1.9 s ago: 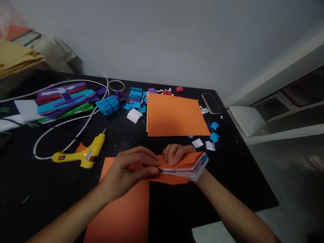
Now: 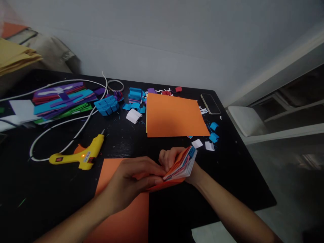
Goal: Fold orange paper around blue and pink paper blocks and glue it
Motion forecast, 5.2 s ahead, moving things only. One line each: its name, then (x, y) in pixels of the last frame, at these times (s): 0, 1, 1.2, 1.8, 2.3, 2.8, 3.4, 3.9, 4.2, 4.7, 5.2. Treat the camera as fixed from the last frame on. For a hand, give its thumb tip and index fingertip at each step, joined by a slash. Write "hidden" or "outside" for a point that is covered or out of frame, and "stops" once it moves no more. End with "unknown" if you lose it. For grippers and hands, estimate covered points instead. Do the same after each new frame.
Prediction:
orange paper wrapped around blue and pink paper blocks: (173, 172) (161, 172) (164, 175) (168, 187) (166, 184) (165, 183) (163, 181) (159, 179) (157, 176) (155, 173) (156, 177)
left hand: (163, 178)/(167, 176) (155, 175)/(162, 165) (151, 178)/(161, 167) (146, 181)/(154, 177) (146, 179)/(154, 173) (143, 177)/(153, 171) (144, 174)/(150, 166) (144, 175)/(147, 165) (164, 235)/(165, 212) (152, 213)/(161, 202) (154, 208)/(166, 201)
right hand: (172, 176)/(169, 169) (177, 167)/(178, 154) (181, 171)/(177, 172) (198, 177)/(181, 178) (184, 175)/(177, 170) (185, 173)/(179, 169) (184, 169)/(176, 165) (162, 166)/(160, 166) (162, 163)/(162, 165) (162, 166)/(145, 168) (159, 168)/(143, 166)

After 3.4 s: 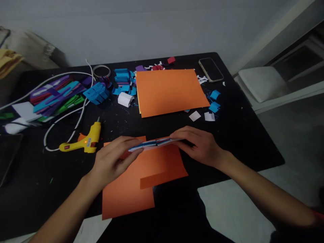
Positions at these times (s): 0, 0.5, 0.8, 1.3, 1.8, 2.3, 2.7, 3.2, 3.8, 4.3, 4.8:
orange paper wrapped around blue and pink paper blocks: (157, 154) (154, 153) (154, 151) (152, 148) (150, 151) (151, 150) (154, 155) (158, 151) (152, 153) (148, 147) (148, 139)
left hand: (140, 150)/(143, 142) (139, 151)/(139, 141) (164, 195)/(164, 178) (153, 180)/(161, 171) (150, 175)/(160, 169) (148, 164)/(156, 161) (145, 160)/(150, 156) (141, 162)/(152, 157) (141, 160)/(140, 153) (139, 151)/(137, 158) (145, 149)/(142, 148)
right hand: (177, 141)/(167, 138) (156, 142)/(156, 142) (157, 140)/(158, 141) (156, 141)/(141, 145) (153, 144)/(139, 144) (153, 152)/(142, 149) (157, 152)/(149, 152) (172, 159)/(164, 140) (169, 149)/(166, 146) (163, 144)/(163, 138) (165, 134)/(159, 125)

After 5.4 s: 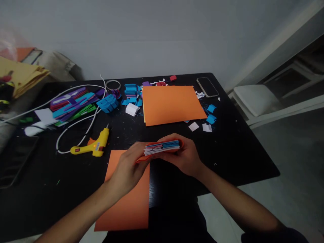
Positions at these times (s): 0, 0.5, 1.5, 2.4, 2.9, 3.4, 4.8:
left hand: (151, 155)/(158, 147) (147, 159)/(152, 151) (145, 160)/(150, 157) (147, 159)/(152, 155) (151, 157)/(148, 149) (147, 156)/(147, 146) (147, 152)/(157, 149)
right hand: (155, 157)/(159, 145) (154, 156)/(158, 144) (154, 161)/(156, 147) (153, 159)/(153, 150) (154, 155)/(156, 146) (154, 155)/(157, 147) (152, 154)/(157, 144)

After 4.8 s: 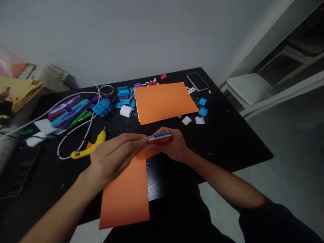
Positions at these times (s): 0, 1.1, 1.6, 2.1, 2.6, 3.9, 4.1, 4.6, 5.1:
orange paper wrapped around blue and pink paper blocks: (156, 142) (149, 157) (146, 144) (149, 146) (149, 147) (151, 150) (151, 148) (151, 152) (155, 139)
left hand: (139, 147)/(148, 143) (144, 132)/(141, 132) (141, 136)/(138, 126) (144, 148)/(139, 145) (144, 143)/(143, 137) (138, 140)/(143, 152) (139, 139)/(144, 150) (141, 146)/(147, 148) (139, 149)/(145, 144)
right hand: (146, 150)/(151, 140) (142, 148)/(144, 142) (148, 154)/(145, 140) (150, 156)/(146, 143) (149, 151)/(147, 139) (147, 156)/(145, 145) (147, 153)/(145, 144) (147, 159)/(145, 149) (146, 150)/(149, 145)

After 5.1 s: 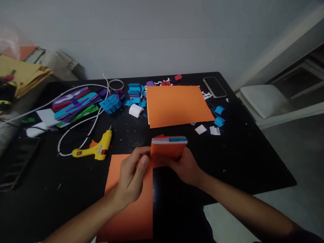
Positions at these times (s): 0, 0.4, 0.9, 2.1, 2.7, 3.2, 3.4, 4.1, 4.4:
orange paper wrapped around blue and pink paper blocks: (168, 148) (164, 167) (170, 164) (169, 163) (165, 164) stops
left hand: (149, 157)/(156, 152) (155, 163)/(164, 159) (157, 174)/(175, 170) (160, 163)/(158, 143) (160, 154)/(156, 150) (161, 154)/(156, 150) (160, 153)/(155, 149) (161, 152)/(156, 146) (159, 152)/(152, 141)
right hand: (157, 160)/(159, 153) (163, 158)/(163, 152) (167, 144)/(162, 146) (166, 146)/(167, 146) (164, 146)/(165, 147) (165, 147)/(168, 135) (168, 145)/(169, 133) (165, 146)/(163, 138) (164, 146)/(162, 138)

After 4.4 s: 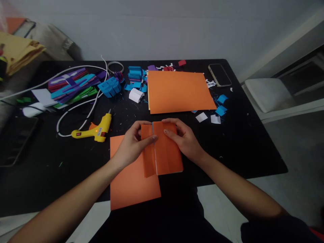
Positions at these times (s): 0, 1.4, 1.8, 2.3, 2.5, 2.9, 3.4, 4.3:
left hand: (159, 136)/(152, 126) (159, 137)/(152, 123) (159, 138)/(152, 124) (156, 134)/(151, 122) (152, 132)/(150, 119) (152, 134)/(152, 128) (149, 131)/(152, 123) (156, 141)/(164, 133)
right hand: (164, 130)/(162, 123) (166, 126)/(166, 123) (165, 127)/(164, 130) (167, 128)/(170, 125) (167, 128)/(168, 128) (167, 127)/(167, 127) (165, 129)/(164, 129) (164, 129)/(165, 132)

